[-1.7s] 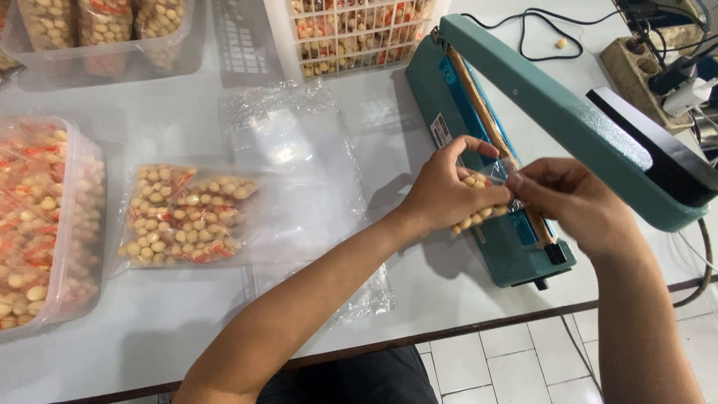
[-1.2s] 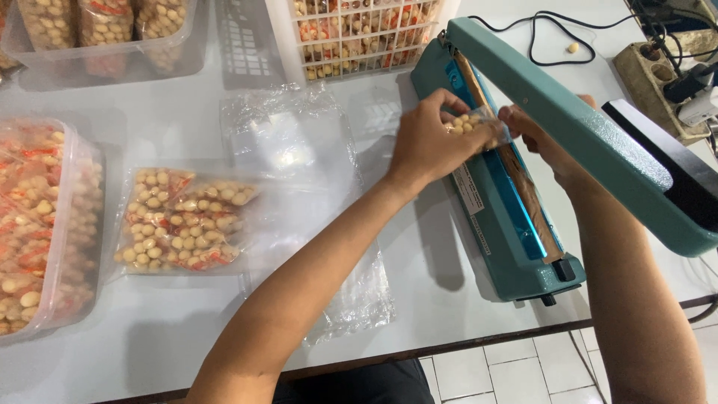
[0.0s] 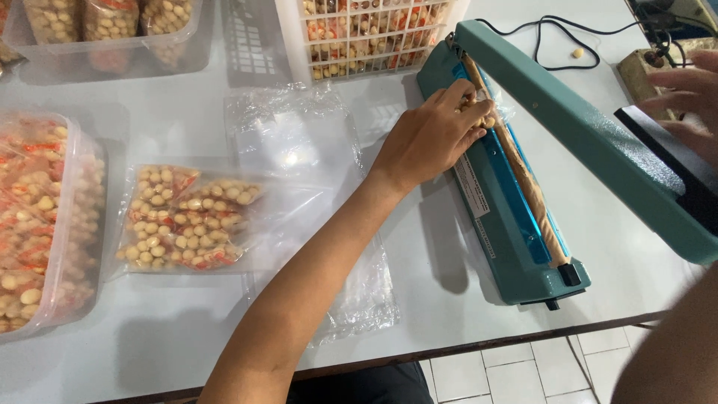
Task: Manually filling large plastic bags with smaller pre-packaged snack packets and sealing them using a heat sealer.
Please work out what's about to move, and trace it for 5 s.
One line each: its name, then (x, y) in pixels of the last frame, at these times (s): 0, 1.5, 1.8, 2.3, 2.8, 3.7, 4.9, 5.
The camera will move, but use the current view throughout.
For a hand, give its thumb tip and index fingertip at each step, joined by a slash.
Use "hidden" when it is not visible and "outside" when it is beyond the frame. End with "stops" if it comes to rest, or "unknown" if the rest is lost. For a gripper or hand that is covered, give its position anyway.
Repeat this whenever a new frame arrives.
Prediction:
small clear packet of round snacks: (485, 114) (478, 117) (467, 118) (463, 117) (463, 118) (464, 117) (474, 113) (475, 113)
teal heat sealer arm: (592, 140) (525, 156) (516, 155) (508, 157) (507, 156) (507, 158) (569, 134) (574, 132)
left hand: (483, 127)/(486, 110) (483, 134)/(491, 68) (483, 141)/(466, 84) (479, 144)/(460, 98) (478, 144)/(460, 97) (477, 144)/(460, 102) (475, 128)/(464, 93) (474, 128)/(465, 94)
right hand: (665, 126)/(687, 59) (583, 254)/(589, 188) (578, 253)/(575, 189) (572, 254)/(572, 189) stops

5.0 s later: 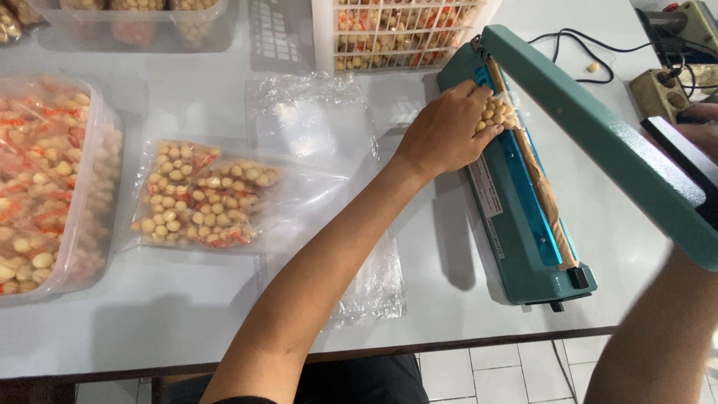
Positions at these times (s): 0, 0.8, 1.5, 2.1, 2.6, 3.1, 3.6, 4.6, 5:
small clear packet of round snacks: (497, 113) (494, 117) (506, 172) (412, 224) (309, 187) (307, 231) (309, 239) (294, 235) (295, 239)
left hand: (495, 129)/(488, 94) (490, 139)/(483, 102) (497, 211)/(496, 153) (419, 235)/(426, 211) (293, 178)/(299, 153) (276, 196)/(287, 189) (281, 223)/(295, 196) (286, 220)/(283, 197) (292, 215)/(302, 214)

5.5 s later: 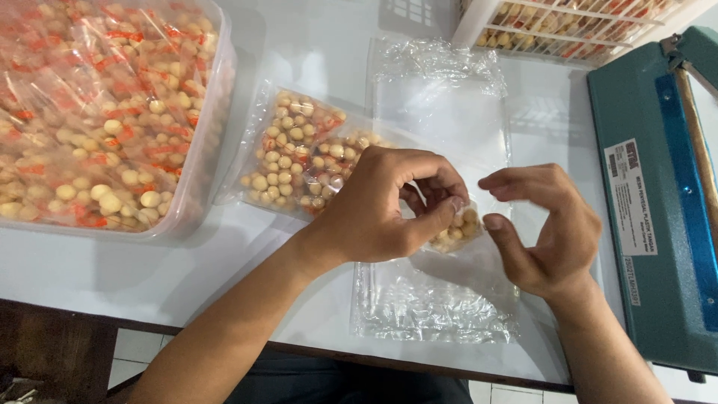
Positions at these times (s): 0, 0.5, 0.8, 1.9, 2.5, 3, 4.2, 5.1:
small clear packet of round snacks: (455, 227) (455, 231) (512, 221) (460, 167) (428, 171) (419, 167) (413, 159) (415, 166)
large clear bag partly filled with snack packets: (316, 158) (316, 158) (316, 158) (363, 181) (381, 193) (387, 199) stops
left hand: (464, 206)/(463, 209) (463, 207)/(464, 202) (459, 186)/(456, 168) (360, 122)/(367, 129) (390, 151)/(398, 147) (390, 167)/(412, 144) (384, 164)/(404, 137) (385, 170)/(410, 142)
right hand: (488, 214)/(498, 198) (450, 256)/(463, 209) (513, 220)/(524, 197) (475, 193)/(488, 172) (443, 192)/(458, 196) (439, 199)/(431, 175) (437, 204)/(434, 158) (439, 187)/(446, 187)

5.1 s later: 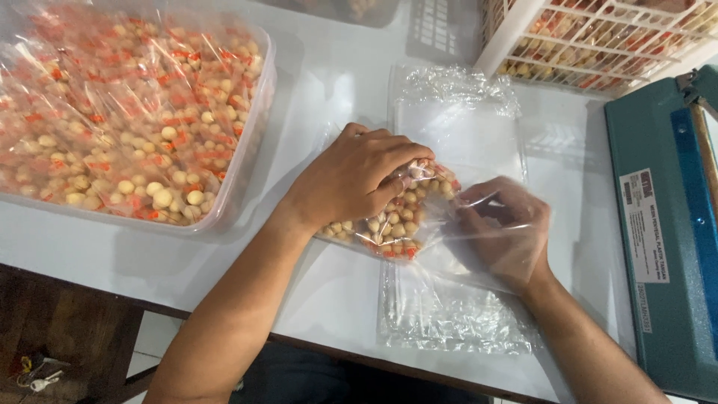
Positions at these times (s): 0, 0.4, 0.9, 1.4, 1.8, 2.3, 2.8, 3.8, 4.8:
small clear packet of round snacks: (433, 180) (432, 172) (429, 173) (433, 177) (425, 174) (423, 169) (418, 165) hidden hidden
large clear bag partly filled with snack packets: (404, 215) (403, 210) (403, 209) (405, 216) (399, 213) (400, 211) (398, 209) (402, 221) (390, 228)
left hand: (405, 181)/(429, 157) (405, 180)/(433, 156) (409, 176)/(436, 153) (407, 184)/(436, 158) (379, 169)/(397, 146) (387, 149)/(392, 158) (394, 135)/(396, 149) (424, 176)/(425, 174) (418, 188)/(416, 180)
right hand: (454, 200)/(461, 201) (434, 230)/(450, 187) (429, 241)/(444, 178) (430, 232)/(443, 176) (436, 231)/(449, 174) (430, 242)/(440, 169) (428, 229)/(440, 162) (420, 240)/(419, 185) (424, 289)/(416, 279)

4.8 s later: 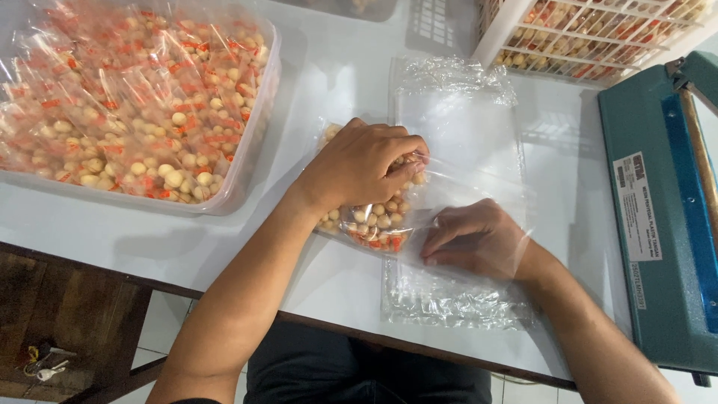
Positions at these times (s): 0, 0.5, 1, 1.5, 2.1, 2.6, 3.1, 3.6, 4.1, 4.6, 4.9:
large clear bag partly filled with snack packets: (393, 208) (386, 212) (379, 200) (377, 198) (365, 182) (360, 178) (357, 163) (351, 157) stops
left hand: (419, 169)/(418, 164) (427, 188)/(425, 181) (410, 168)/(410, 165) (408, 163)/(413, 154) (391, 147)/(402, 129) (392, 137)/(387, 138) (392, 133)/(391, 138) (392, 128)/(394, 126) (394, 123)/(396, 120) (392, 124)/(391, 125) (390, 125)/(390, 127)
right hand: (426, 265)/(418, 255) (405, 270)/(382, 255) (413, 257)/(386, 249) (422, 249)/(392, 236) (443, 245)/(419, 234) (487, 206)/(484, 206) outside outside outside outside outside

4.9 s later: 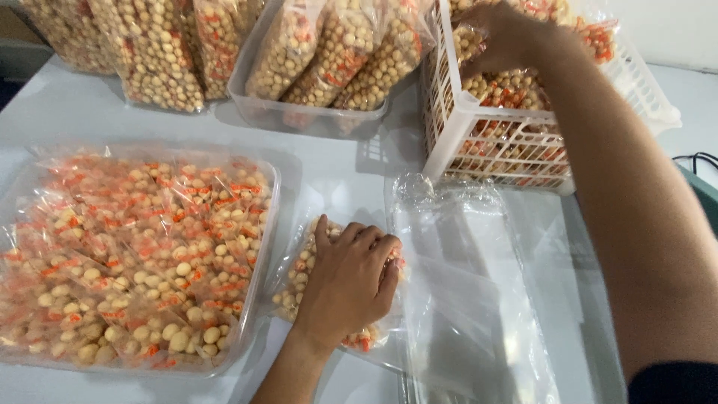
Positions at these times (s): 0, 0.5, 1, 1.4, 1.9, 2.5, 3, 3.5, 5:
large clear bag partly filled with snack packets: (357, 292) (357, 294) (357, 296) (361, 295) (365, 298) (364, 296) (368, 297) (362, 298) (374, 308)
bunch of small snack packets: hidden (476, 57) (564, 29) (572, 186) (518, 232) (506, 249) stops
left hand: (394, 262)/(393, 259) (394, 264)/(394, 260) (391, 265)/(390, 270) (393, 269)/(391, 270) (395, 269)/(393, 266) (397, 267)/(395, 266) (405, 275)/(406, 265) (402, 270)/(399, 274) (407, 277)/(405, 265)
right hand: (463, 78)/(462, 14) (471, 95)/(469, 38) (603, 36)/(604, 19) (633, 199)/(633, 168) (579, 217)/(591, 209) (562, 204)/(560, 193) (505, 85)/(502, 66) (468, 113)/(472, 105) (555, 251)/(586, 261)

